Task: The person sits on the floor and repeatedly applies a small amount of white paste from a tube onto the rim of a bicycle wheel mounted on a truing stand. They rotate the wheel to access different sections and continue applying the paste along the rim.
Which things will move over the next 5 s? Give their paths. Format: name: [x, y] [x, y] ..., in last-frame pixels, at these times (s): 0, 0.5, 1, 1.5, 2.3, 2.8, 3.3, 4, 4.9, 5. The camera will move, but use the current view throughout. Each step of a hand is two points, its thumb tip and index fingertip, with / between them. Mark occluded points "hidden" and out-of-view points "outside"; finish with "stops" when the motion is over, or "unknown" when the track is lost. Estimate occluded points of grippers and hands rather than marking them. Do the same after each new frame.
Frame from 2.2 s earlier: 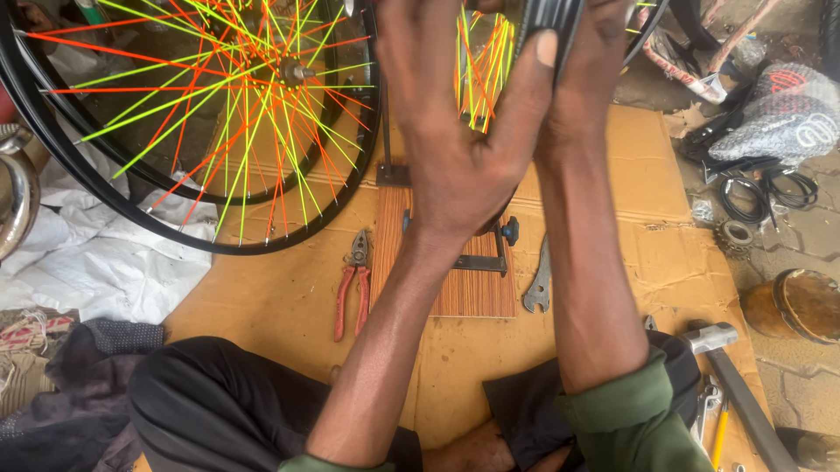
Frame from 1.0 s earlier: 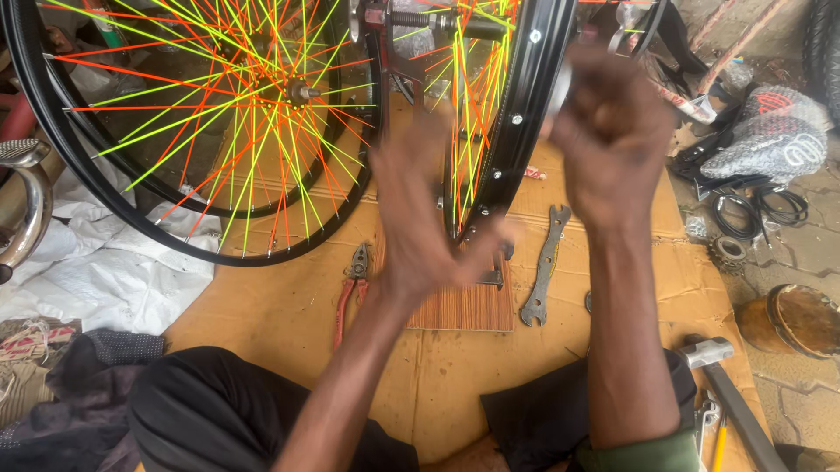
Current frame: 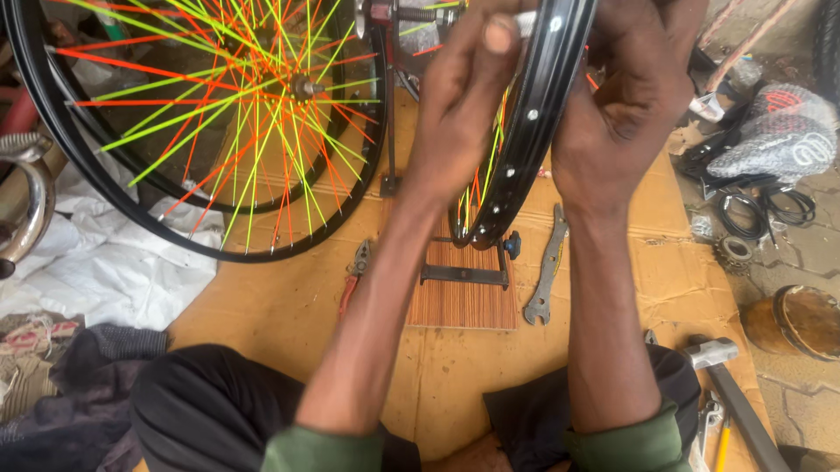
left hand: [491, 35]/[531, 31] [495, 39]/[488, 13] [548, 154]/[502, 53] [568, 115]/[517, 8] outside/[513, 11] [541, 183]/[503, 91] [568, 132]/[520, 31] [544, 48]/[541, 86] [533, 125]/[513, 48] [531, 124]/[512, 56]
right hand: [551, 42]/[567, 24] [542, 40]/[566, 29] [529, 90]/[524, 65] [535, 44]/outside [523, 63]/[554, 58] [527, 128]/[542, 97] [551, 67]/[561, 28] [502, 109]/[538, 108] [539, 35]/[550, 11] [533, 46]/[558, 4]

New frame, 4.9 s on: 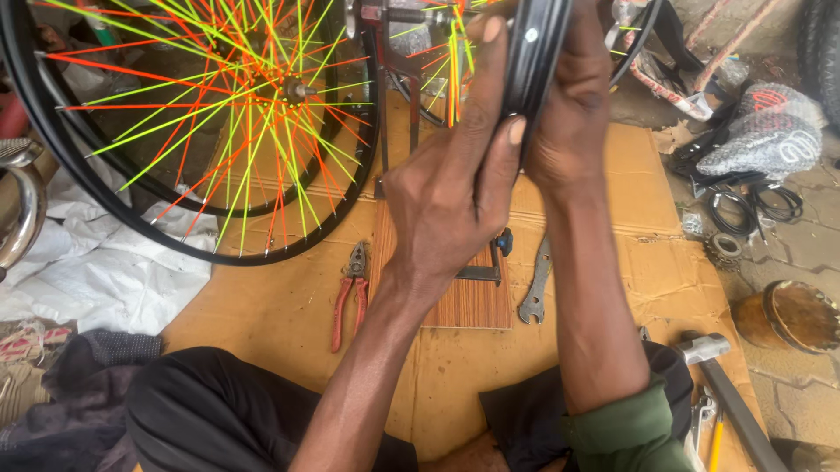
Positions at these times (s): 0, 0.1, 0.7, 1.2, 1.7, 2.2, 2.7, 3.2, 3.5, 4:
black bicycle wheel with neon orange and yellow spokes: [505, 85] [503, 93] [506, 88] [511, 84] [507, 82] [505, 86] [503, 92] [504, 90] [499, 115] [496, 158]
left hand: [510, 121]/[487, 46] [507, 121]/[485, 54] [503, 133]/[486, 62] [522, 72]/outside [505, 151]/[487, 80] [503, 145]/[486, 81] [501, 148]/[486, 80] [504, 148]/[489, 87] [506, 143]/[489, 69] [478, 135]/[470, 136]
right hand: [515, 35]/[524, 10] [511, 46]/[532, 4] [505, 41]/[524, 25] [534, 17]/outside [525, 16]/[517, 16] [557, 12]/outside [518, 26]/[531, 7] [521, 21]/[529, 4] [576, 71]/[586, 67] [539, 270]/[544, 279]

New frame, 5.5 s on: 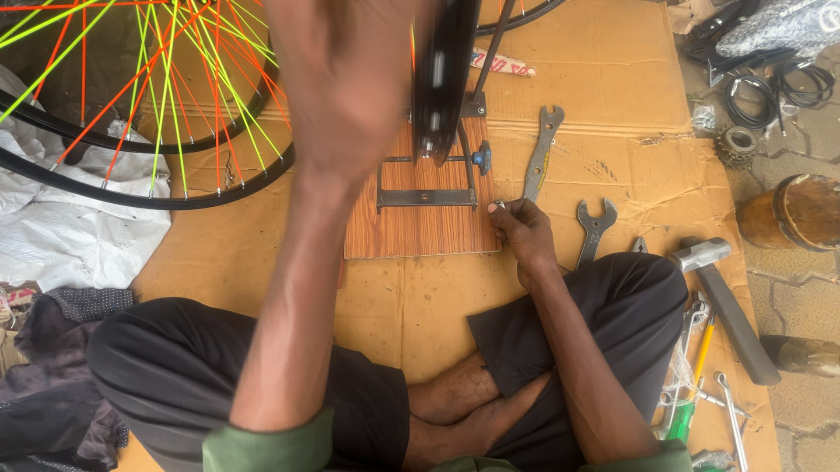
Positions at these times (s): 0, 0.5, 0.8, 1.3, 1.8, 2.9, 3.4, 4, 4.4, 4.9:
black bicycle wheel with neon orange and yellow spokes: [442, 55] [442, 53] [443, 48] [444, 50] [438, 44] [433, 27] outside outside outside outside
small round silver spoke key: [501, 206] [499, 205] [499, 206] [497, 206] [497, 206] [535, 112] [493, 26] hidden hidden hidden
left hand: outside [424, 87]/[420, 95] [442, 88]/[405, 55] [440, 133]/[429, 135] [438, 167]/[427, 151] [431, 165]/[427, 143] [438, 154]/[407, 109] [425, 134]/[414, 69] [431, 135]/[417, 74] [432, 135]/[420, 74]
right hand: [491, 205]/[500, 215] [488, 207]/[495, 216] [487, 207]/[495, 216] [486, 208]/[493, 216] [485, 209]/[493, 216] [505, 136]/[581, 82] [458, 33]/outside outside outside outside

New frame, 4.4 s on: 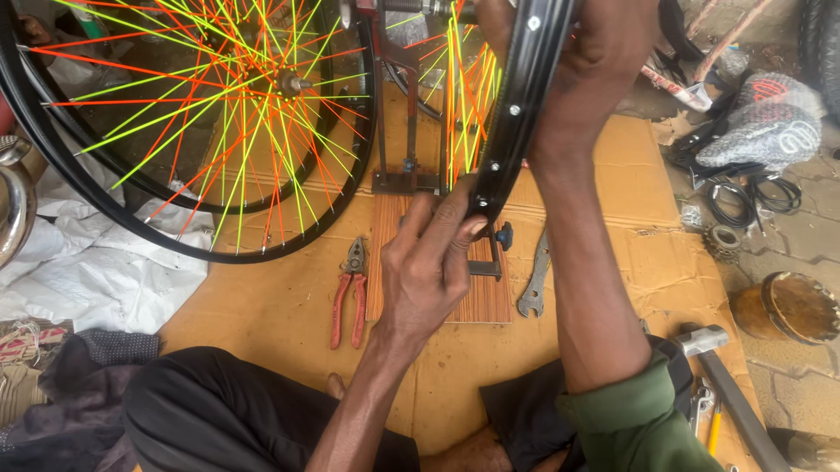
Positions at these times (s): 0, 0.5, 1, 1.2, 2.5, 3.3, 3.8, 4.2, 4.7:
small round silver spoke key: hidden hidden hidden [505, 26] [515, 27] [521, 8] outside hidden hidden
left hand: [474, 219]/[471, 175] [476, 219]/[473, 175] [484, 222]/[472, 169] [479, 221]/[475, 171] [483, 219]/[477, 173] [489, 216]/[483, 192] stops
right hand: [501, 5]/[547, 16] [500, 58]/[531, 46] [527, 83]/[567, 34] [523, 63]/[517, 60] [511, 61]/[537, 66] [533, 9]/[538, 22] [538, 2]/[552, 4] [526, 15]/outside [531, 9]/[548, 8]

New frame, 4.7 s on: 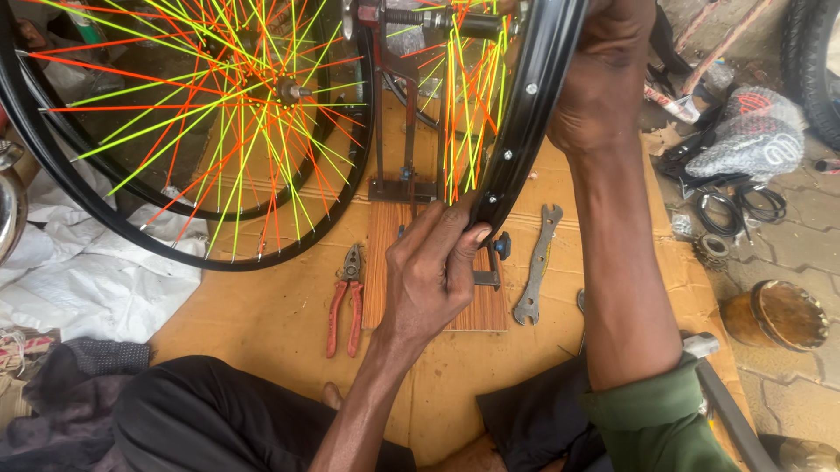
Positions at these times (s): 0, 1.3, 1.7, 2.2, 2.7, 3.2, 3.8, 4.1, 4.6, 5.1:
small round silver spoke key: hidden hidden [513, 29] [514, 36] [515, 43] [516, 48] [521, 33] stops
left hand: [484, 225]/[480, 197] [478, 223]/[474, 188] [478, 224]/[478, 190] [490, 229]/[458, 176] [485, 216]/[480, 188] [487, 215]/[478, 184] [488, 217]/[483, 189] [495, 212]/[476, 170] [490, 221]/[487, 190] [487, 219]/[484, 192]
right hand: [525, 18]/[543, 18] [499, 33]/[548, 35] [530, 53]/[542, 54] [578, 39]/outside [525, 53]/[522, 59] [493, 58]/[539, 32] [520, 56]/[546, 70] [535, 47]/[576, 19] [552, 40]/[522, 47] [496, 53]/[537, 40]

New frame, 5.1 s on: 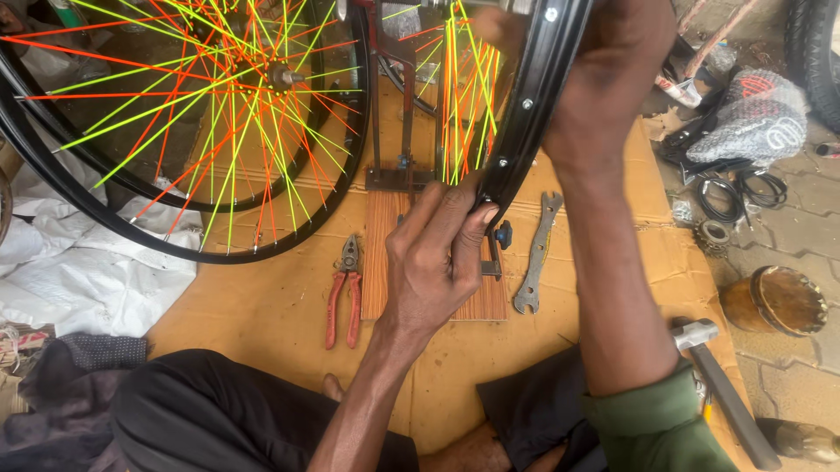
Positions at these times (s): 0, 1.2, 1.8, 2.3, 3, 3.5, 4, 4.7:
black bicycle wheel with neon orange and yellow spokes: [501, 85] hidden [479, 161] [465, 156] [467, 158] [487, 166] [490, 166] [495, 174]
small round silver spoke key: [520, 7] [521, 277] [514, 274] [510, 274] [508, 275] [545, 243] [535, 250] [520, 255]
right hand: [495, 25]/[539, 9] [522, 268]/[525, 281] [506, 270]/[510, 282] [501, 273]/[505, 282] [499, 272]/[504, 284] [552, 254]/[545, 260] [541, 252]/[534, 259] [525, 255]/[520, 266]

